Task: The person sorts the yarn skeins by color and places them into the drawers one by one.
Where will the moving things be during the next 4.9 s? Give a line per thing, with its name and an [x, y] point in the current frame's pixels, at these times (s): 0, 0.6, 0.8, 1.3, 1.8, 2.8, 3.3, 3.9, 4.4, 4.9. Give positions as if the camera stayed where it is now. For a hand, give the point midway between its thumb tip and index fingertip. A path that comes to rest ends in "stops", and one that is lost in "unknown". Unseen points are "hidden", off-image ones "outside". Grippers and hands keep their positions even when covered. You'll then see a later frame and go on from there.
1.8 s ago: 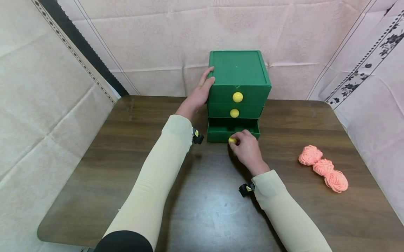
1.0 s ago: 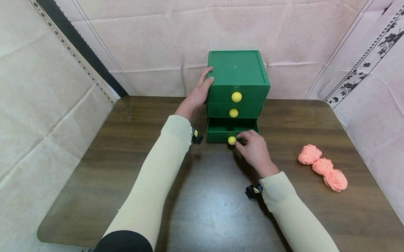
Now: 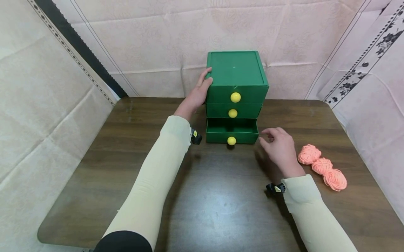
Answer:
small coral yarn skein: [309, 155] [309, 155] [309, 155] [308, 155] [307, 155] [294, 150] [283, 143] [271, 131] [264, 126] [257, 122]
right hand: [260, 136] [279, 137] [283, 138] [291, 143] [298, 150] [291, 150] [281, 145] [268, 133] [262, 127] [256, 124]

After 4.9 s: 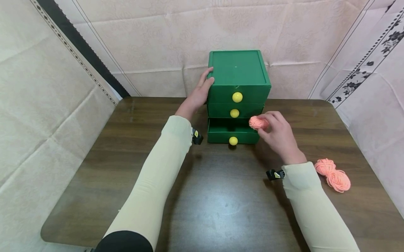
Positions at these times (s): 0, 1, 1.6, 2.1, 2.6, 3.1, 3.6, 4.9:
small coral yarn skein: [259, 122] [249, 124] [244, 127] [240, 129] stops
right hand: [258, 124] [247, 124] [247, 126] [251, 127] [260, 129] [271, 132] [285, 139] [316, 161]

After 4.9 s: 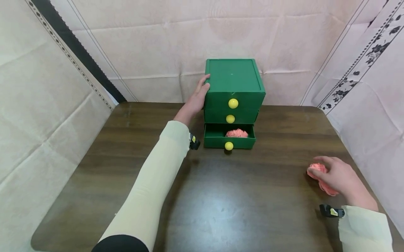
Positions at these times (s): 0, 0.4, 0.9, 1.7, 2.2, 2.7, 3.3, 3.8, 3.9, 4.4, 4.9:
two-lobed coral yarn bundle: [323, 178] [323, 178] [319, 172] [278, 143] [261, 135] [252, 132] [243, 130] [233, 130] [231, 130] [226, 132] [222, 130]
right hand: [309, 164] [311, 170] [311, 167] [275, 144] [258, 136] [249, 133] [239, 131] [229, 130] [228, 130] [223, 131] [220, 131]

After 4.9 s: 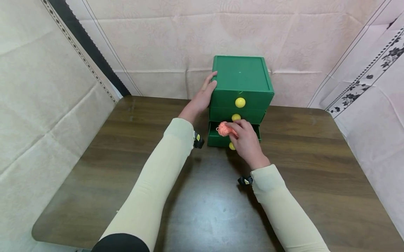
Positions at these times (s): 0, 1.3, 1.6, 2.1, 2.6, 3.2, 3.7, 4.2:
green drawer with yellow knob: [234, 137] [234, 137] [234, 137] [234, 137] [234, 137] [234, 134] [234, 129] [234, 128]
right hand: [226, 130] [229, 134] [231, 136] [231, 143] [230, 147] [230, 143] [230, 136] [230, 132]

